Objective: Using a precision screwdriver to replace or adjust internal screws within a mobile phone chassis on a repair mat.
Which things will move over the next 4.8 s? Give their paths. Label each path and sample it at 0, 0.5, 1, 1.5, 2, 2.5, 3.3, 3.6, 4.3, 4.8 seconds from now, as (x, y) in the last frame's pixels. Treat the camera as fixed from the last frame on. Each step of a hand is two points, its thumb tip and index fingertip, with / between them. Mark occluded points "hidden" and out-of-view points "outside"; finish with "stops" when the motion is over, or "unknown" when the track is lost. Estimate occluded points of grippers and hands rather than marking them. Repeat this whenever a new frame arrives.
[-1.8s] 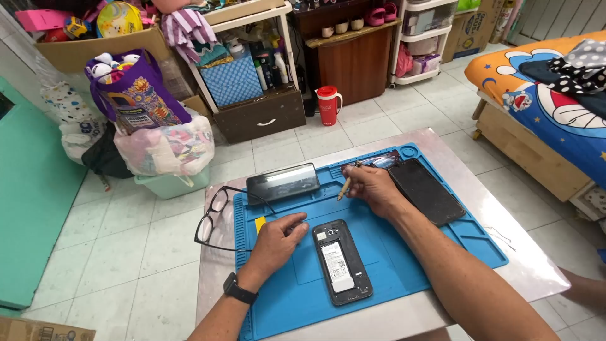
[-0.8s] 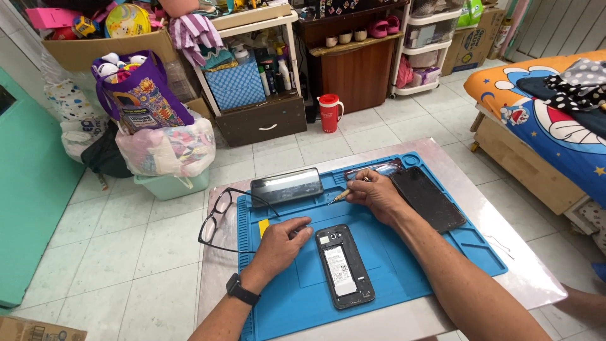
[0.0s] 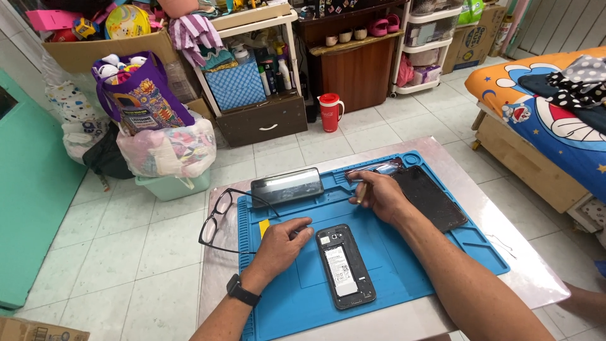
left hand: (310, 227)/(311, 219) (309, 228)/(311, 219) (309, 228)/(311, 219) (310, 227)/(311, 218) (309, 228)/(311, 219) (304, 234)/(314, 221) (305, 219)/(307, 221) (304, 213)/(308, 229) (304, 222)/(303, 219) (303, 223)/(303, 218)
right hand: (362, 172)/(351, 175) (358, 173)/(347, 175) (355, 176)/(346, 175) (354, 177)/(346, 176) stops

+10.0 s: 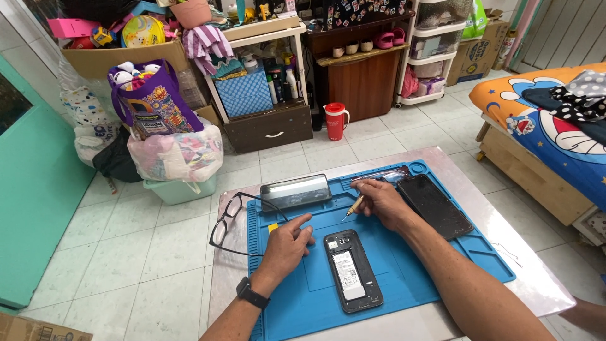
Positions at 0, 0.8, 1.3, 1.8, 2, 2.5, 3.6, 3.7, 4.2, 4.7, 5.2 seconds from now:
gold precision screwdriver: (359, 201) (365, 193) (365, 188) (364, 185) (360, 191) (361, 186) stops
right hand: (358, 187)/(352, 185) (368, 178)/(360, 176) (366, 178)/(365, 178) (366, 178)/(370, 175) (362, 182)/(364, 177) (361, 178)/(364, 174) (367, 182)/(367, 178) stops

